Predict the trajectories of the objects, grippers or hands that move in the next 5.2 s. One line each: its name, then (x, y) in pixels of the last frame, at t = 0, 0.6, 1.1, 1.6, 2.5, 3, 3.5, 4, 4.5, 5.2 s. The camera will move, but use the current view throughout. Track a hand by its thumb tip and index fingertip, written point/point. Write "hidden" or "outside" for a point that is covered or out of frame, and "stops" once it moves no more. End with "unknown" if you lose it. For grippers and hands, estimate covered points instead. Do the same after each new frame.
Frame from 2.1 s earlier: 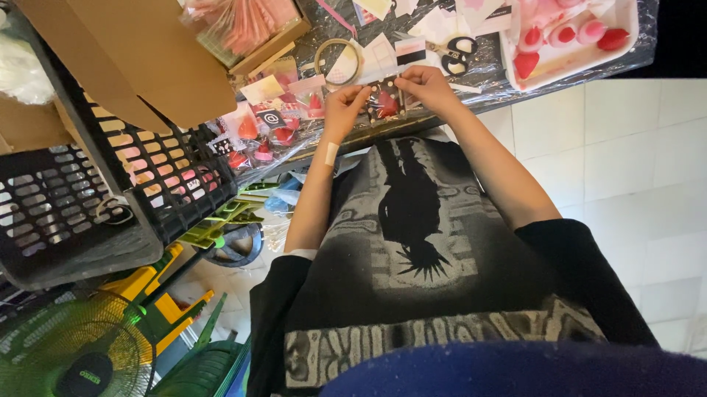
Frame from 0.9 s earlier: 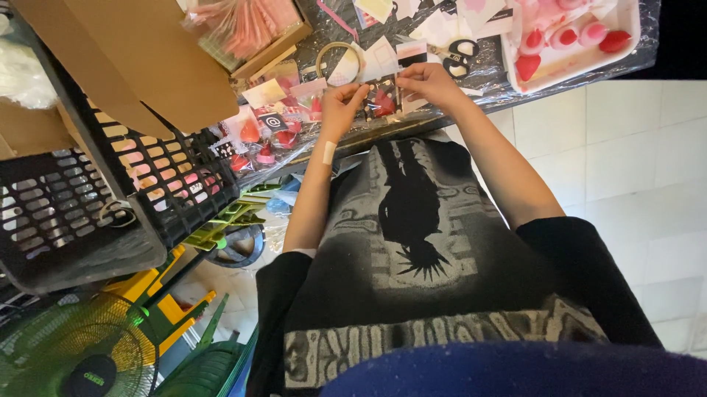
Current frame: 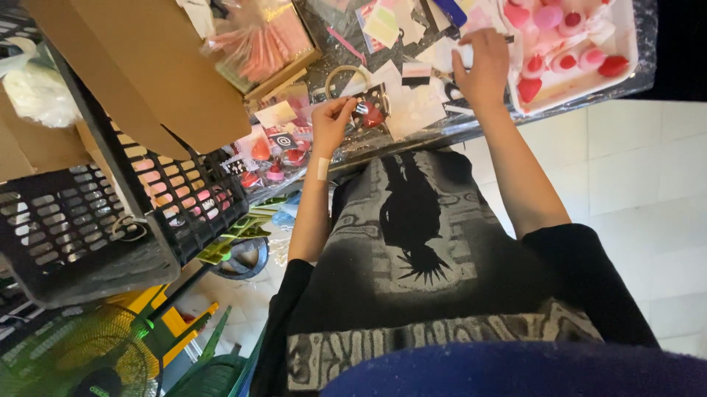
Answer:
clear packet with polka-dot card and red item: (371, 108) (380, 106) (385, 108) (384, 105) (383, 105) (382, 102) (382, 101) (390, 103) (395, 105) (387, 95)
blue stapler: (449, 11) (441, 44) (396, 60) (402, 57) (414, 48) (402, 45) (398, 61) (398, 59) (402, 60) (427, 34)
left hand: (353, 103)/(355, 99) (363, 99)/(365, 96) (374, 97)/(372, 95) (375, 95)/(374, 92) (376, 96)/(376, 90) (378, 94)/(377, 89) (374, 90)/(372, 83) (380, 88)/(378, 85) (385, 89)/(380, 89) (370, 86)/(371, 86)
right hand: (458, 62)/(465, 45) (443, 64)/(446, 34) (392, 80)/(389, 55) (392, 61)/(399, 51) (408, 34)/(400, 50) (400, 34)/(392, 34) (395, 50)/(391, 51) (388, 40)/(398, 35) (398, 36)/(403, 28) outside/(433, 13)

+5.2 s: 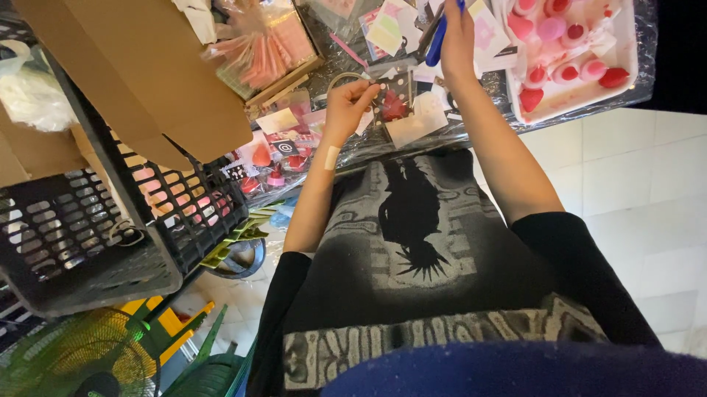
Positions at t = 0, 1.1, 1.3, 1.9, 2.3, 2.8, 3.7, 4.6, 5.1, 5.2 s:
clear packet with polka-dot card and red item: (393, 97) (385, 92) (387, 93) (390, 93) (389, 93) (390, 94) (389, 96) (374, 92) stops
blue stapler: (436, 36) (430, 70) (434, 70) (437, 70) (435, 71) (435, 72) (435, 73) (442, 67) (444, 78) (445, 81)
left hand: (377, 88)/(377, 87) (376, 82)/(376, 78) (378, 84)/(375, 87) (370, 83)/(378, 84) (369, 84)/(376, 88) (371, 84)/(375, 88) (372, 86)/(375, 88) (356, 83)/(361, 83) (349, 83)/(352, 82) (350, 83)/(354, 80)
right hand: outside/(441, 16) (406, 78)/(417, 60) (410, 76)/(421, 59) (413, 78)/(423, 60) (411, 79)/(422, 63) (412, 79)/(422, 59) (412, 84)/(419, 65) (425, 73)/(450, 60) (424, 80)/(429, 61) (422, 76)/(426, 63)

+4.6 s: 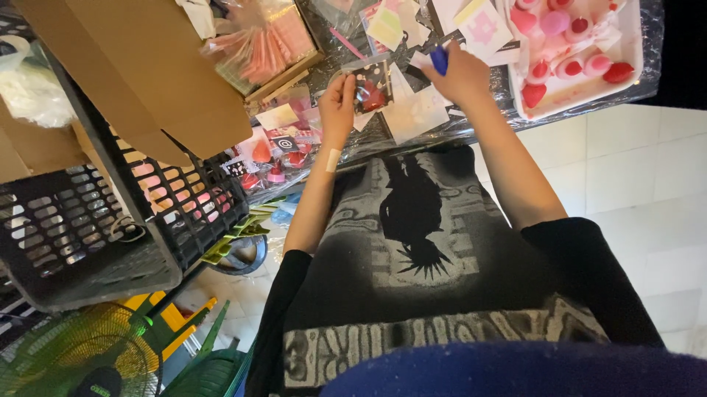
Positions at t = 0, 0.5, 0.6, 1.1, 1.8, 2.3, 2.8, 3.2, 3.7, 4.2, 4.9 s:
blue stapler: (440, 62) (442, 73) (442, 76) (445, 90) stops
pink and black folded header card: (419, 66) (420, 66) (419, 64) (386, 64) stops
right hand: (423, 68)/(448, 54) (422, 76)/(426, 56) (420, 71)/(424, 58) (388, 64)/(389, 50) (383, 66)/(382, 57) stops

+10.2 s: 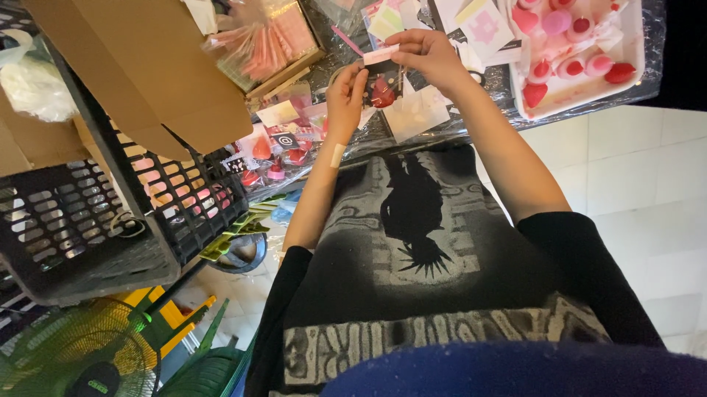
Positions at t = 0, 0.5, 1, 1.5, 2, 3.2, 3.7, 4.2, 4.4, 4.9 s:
pink and black folded header card: (381, 60) (417, 40) stops
right hand: (395, 57)/(389, 43) (432, 39)/(429, 22) (408, 71)/(407, 65) (404, 69)/(403, 68) (404, 69)/(405, 66) (402, 69)/(403, 70) (402, 69)/(403, 69) (403, 69)/(403, 68) (402, 69)/(402, 69) (440, 89)/(456, 57)

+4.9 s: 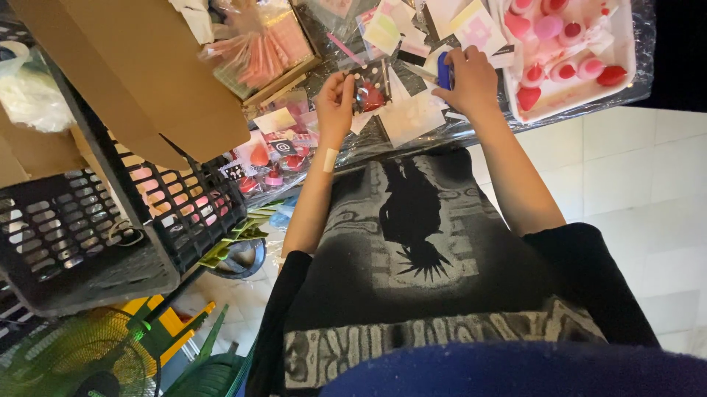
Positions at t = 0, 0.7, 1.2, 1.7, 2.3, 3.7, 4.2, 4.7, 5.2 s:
clear packet with polka-dot card and red item: (371, 88) (384, 94) (386, 98) (386, 97) (386, 95) (383, 92) (388, 93) stops
blue stapler: (443, 72) (424, 30) (414, 34) (412, 38) (421, 52) (413, 45) (400, 50) stops
left hand: (352, 78)/(354, 76) (371, 84)/(371, 80) (376, 84)/(374, 81) (375, 84)/(374, 79) (377, 85)/(374, 77) (372, 80)/(366, 72) (377, 79)/(375, 72) (382, 81)/(380, 71) (383, 82)/(381, 71)
right hand: (434, 94)/(449, 62) (428, 10)/(419, 12) (408, 4)/(416, 16) (408, 3)/(414, 22) (412, 20)/(414, 53) (429, 8)/(409, 31) (407, 12)/(397, 32) (411, 13)/(403, 35) (413, 14)/(405, 36)

